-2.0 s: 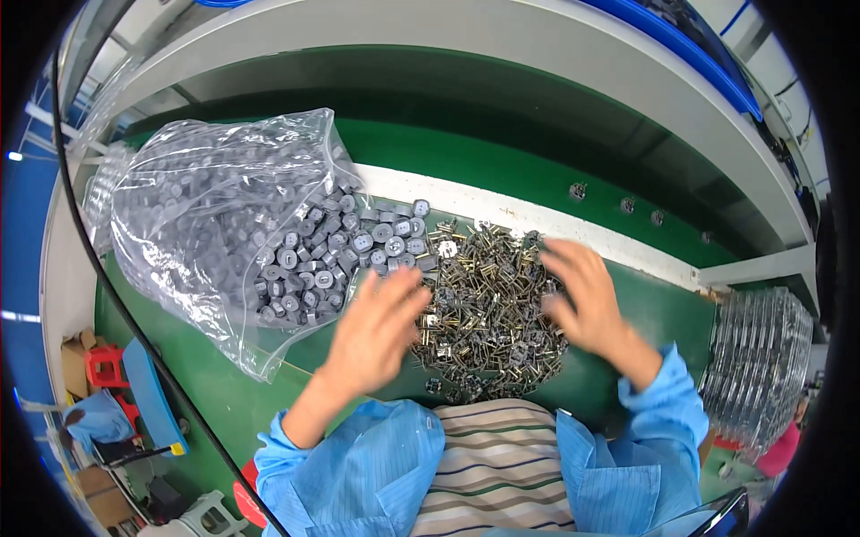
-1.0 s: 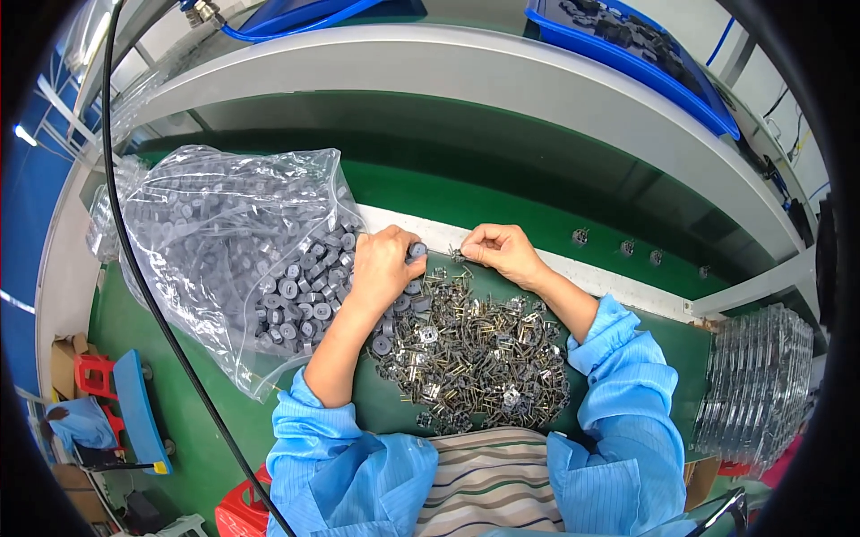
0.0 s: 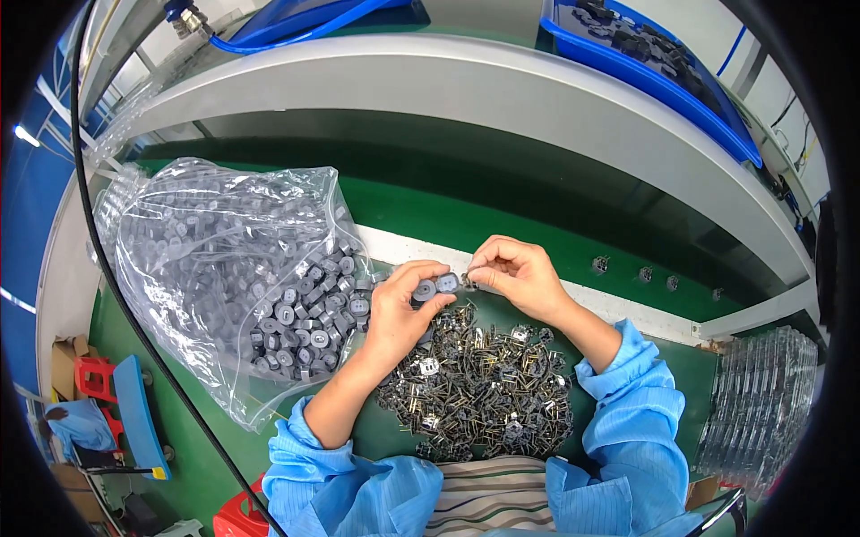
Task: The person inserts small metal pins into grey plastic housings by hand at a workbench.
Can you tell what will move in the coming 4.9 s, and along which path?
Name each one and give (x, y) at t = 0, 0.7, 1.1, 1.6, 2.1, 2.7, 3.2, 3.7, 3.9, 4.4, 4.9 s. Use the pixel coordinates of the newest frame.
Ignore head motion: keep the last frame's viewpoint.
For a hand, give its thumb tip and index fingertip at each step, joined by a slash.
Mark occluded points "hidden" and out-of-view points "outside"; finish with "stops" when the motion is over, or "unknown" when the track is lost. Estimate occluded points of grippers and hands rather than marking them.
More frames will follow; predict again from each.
grey plastic housing: (446, 282) (456, 293) (506, 273) (564, 249) stops
grey plastic housing: (423, 290) (421, 276) (420, 266) (438, 268) (431, 283) (457, 296) (454, 299) (445, 293) (444, 303) (447, 308) (531, 240)
left hand: (451, 296)/(443, 268) (457, 307)/(457, 288) (411, 265)/(431, 254) (416, 268)/(434, 253) (445, 298)/(450, 264) (455, 310)/(465, 284) (451, 309)/(464, 289) (449, 306)/(452, 282) (460, 317)/(452, 286) (470, 323)/(455, 298) (413, 281)/(425, 262)
right hand: (471, 276)/(473, 271) (465, 294)/(461, 284) (518, 247)/(514, 235) (486, 313)/(487, 309) (478, 295)/(478, 289) (477, 289)/(481, 284) (473, 296)/(481, 289) (482, 288)/(488, 281) (475, 296)/(485, 290) (469, 308)/(478, 302) (536, 230)/(537, 224)

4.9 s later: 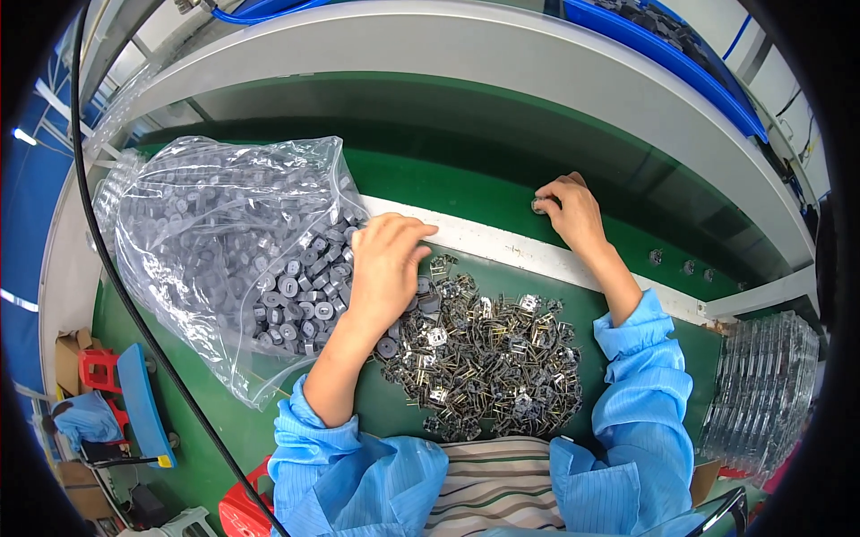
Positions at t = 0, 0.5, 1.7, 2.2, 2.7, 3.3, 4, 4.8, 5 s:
grey plastic housing: (539, 205) (609, 250) stops
grey plastic housing: hidden hidden (414, 252) (442, 263) (456, 273) (470, 272) (543, 225) stops
grey plastic housing: hidden hidden (408, 265) (416, 260) (428, 267) (420, 256) (410, 243) (447, 262) (440, 251)
metal pin insert: hidden hidden hidden hidden hidden hidden (439, 252) (453, 261) (455, 245)
left hand: (418, 251)/(430, 231) (413, 249)/(421, 229) (394, 228)/(414, 219) (446, 268)/(439, 235) (451, 275)/(444, 239) (453, 277)/(456, 266) (399, 224)/(426, 222) (445, 267)/(450, 241) (445, 266)/(441, 235)
right hand: (540, 202)/(542, 196) (466, 290)/(467, 276) (470, 274)/(471, 265) (474, 264)/(478, 257) (467, 265)/(473, 259) (468, 258)/(466, 250) (445, 259)/(452, 250) (463, 253)/(468, 247) (463, 246)/(472, 240)

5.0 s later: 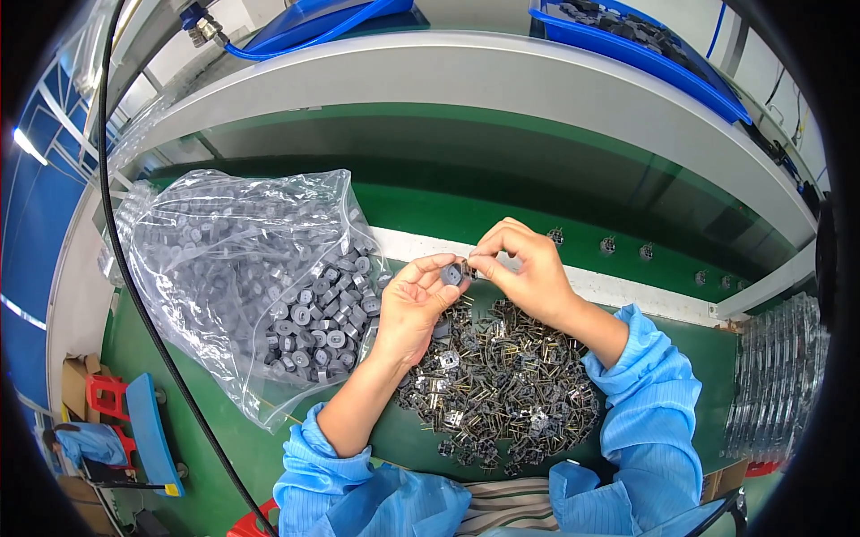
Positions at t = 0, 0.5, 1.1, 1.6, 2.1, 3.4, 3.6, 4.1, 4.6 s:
grey plastic housing: (451, 274) (460, 288) (517, 261) (564, 237) stops
grey plastic housing: hidden hidden hidden (417, 257) (440, 270) (522, 237) (535, 232) stops
grey plastic housing: hidden hidden hidden hidden (432, 289) (412, 264) (430, 266) (442, 282) (444, 291)
metal pin insert: hidden hidden hidden (474, 294) (467, 276) hidden hidden hidden hidden
metal pin insert: hidden hidden hidden hidden hidden hidden (460, 302) (482, 293) (458, 292)
left hand: (458, 290)/(452, 260) (463, 301)/(453, 277) (394, 295)/(410, 270) (421, 265)/(417, 253) (447, 283)/(434, 252) (416, 264)/(415, 235) (436, 274)/(438, 244) (459, 294)/(449, 266) (467, 300)/(454, 280)
right hand: (474, 267)/(482, 261) (466, 279)/(479, 270) (518, 233)/(515, 220) (487, 287)/(494, 284) (473, 272)/(472, 269) (485, 261)/(483, 250) (467, 298)/(470, 293) (482, 290)/(483, 279) (465, 286)/(477, 282)

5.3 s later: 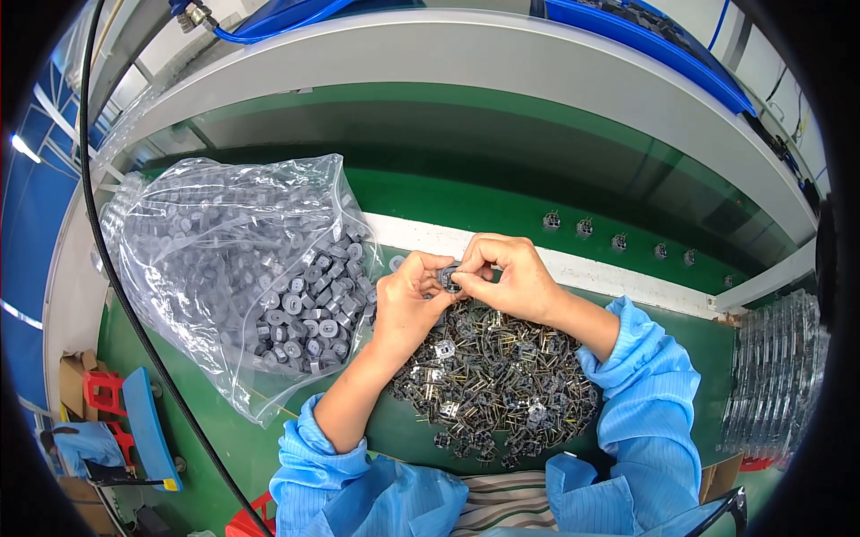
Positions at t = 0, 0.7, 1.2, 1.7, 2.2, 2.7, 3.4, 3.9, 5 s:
grey plastic housing: (449, 279) (507, 208) (546, 215) stops
grey plastic housing: hidden hidden (440, 276) (432, 276) (430, 246) (451, 272) (454, 272) (521, 215) (575, 228)
grey plastic housing: hidden hidden (420, 280) (418, 279) (412, 259) (430, 276) (418, 267) (407, 258) (428, 256)
left hand: (460, 285)/(447, 262) (409, 268)/(410, 237) (398, 278)/(408, 261) (426, 286)/(426, 269) (427, 260)/(429, 240) (452, 289)/(447, 262) (450, 281)/(452, 257) (399, 244)/(417, 244) (418, 258)/(430, 238)
right hand: (463, 277)/(478, 277) (506, 218)/(506, 211) (463, 296)/(453, 282) (477, 276)/(483, 273) (474, 262)/(479, 255) (457, 272)/(465, 263) (457, 265)/(460, 258) (523, 209)/(524, 206) (465, 262)/(468, 258)

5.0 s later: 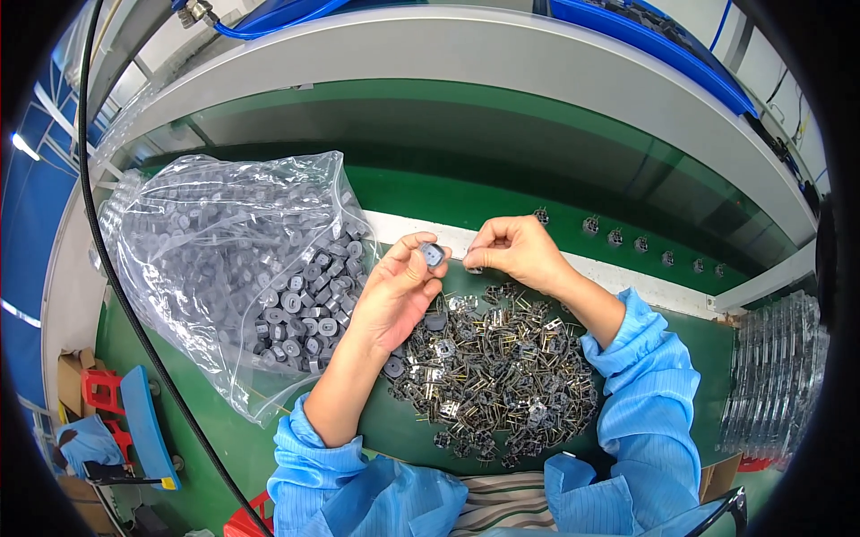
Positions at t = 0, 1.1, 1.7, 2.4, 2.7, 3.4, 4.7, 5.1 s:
grey plastic housing: (430, 254) (533, 205) (589, 221) stops
grey plastic housing: hidden hidden (417, 249) (445, 268) (449, 273) hidden (559, 218) (559, 218)
grey plastic housing: hidden hidden (421, 274) (420, 270) (431, 275) (403, 242) (418, 256) (438, 256)
metal pin insert: hidden hidden (480, 300) (461, 269) hidden hidden hidden hidden
left hand: (419, 256)/(431, 236) (398, 277)/(400, 258) (426, 262)/(415, 229) (445, 279)/(436, 239) (450, 287)/(443, 248) (395, 239)/(412, 226) (428, 260)/(433, 234) (432, 262)/(439, 236)
right hand: (466, 261)/(469, 256) (532, 200)/(534, 195) (485, 301)/(481, 291) (466, 261)/(474, 256) (460, 273)/(470, 264) (510, 228)/(508, 222) (483, 304)/(476, 293) (481, 310)/(473, 304)

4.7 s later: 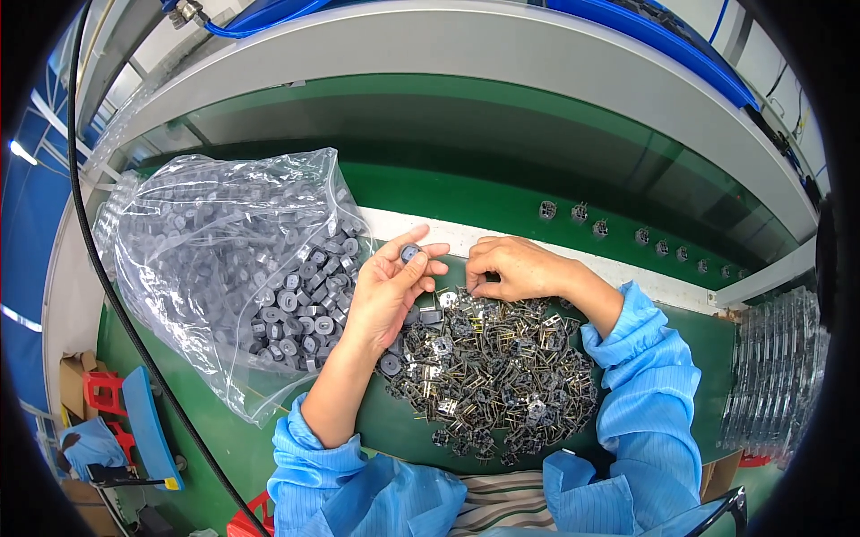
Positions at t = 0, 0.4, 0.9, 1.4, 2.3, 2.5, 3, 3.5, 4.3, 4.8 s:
grey plastic housing: (411, 254) (432, 253) (430, 252) (438, 275) (470, 233) (534, 197) (550, 201) stops
pair of grey plastic housings: hidden hidden hidden hidden hidden hidden (411, 273) (420, 266) (436, 278) (438, 281)
metal pin insert: hidden (470, 304) (478, 282) (459, 276) hidden hidden hidden hidden hidden hidden
left hand: (425, 257)/(429, 231) (429, 259)/(435, 232) (429, 258)/(435, 234) (428, 249)/(454, 252) (423, 258)/(420, 234) (398, 268)/(405, 249) (412, 284)/(417, 260) (408, 243)/(433, 232) (452, 279)/(452, 261) (459, 290)/(450, 263)
right hand: (481, 300)/(474, 289) (479, 307)/(471, 300) (480, 282)/(471, 278) (463, 270)/(465, 261) (489, 232)/(481, 216) (539, 192)/(534, 183) (472, 269)/(473, 265) (468, 263)/(466, 259) (460, 273)/(469, 266) (460, 275)/(470, 266)

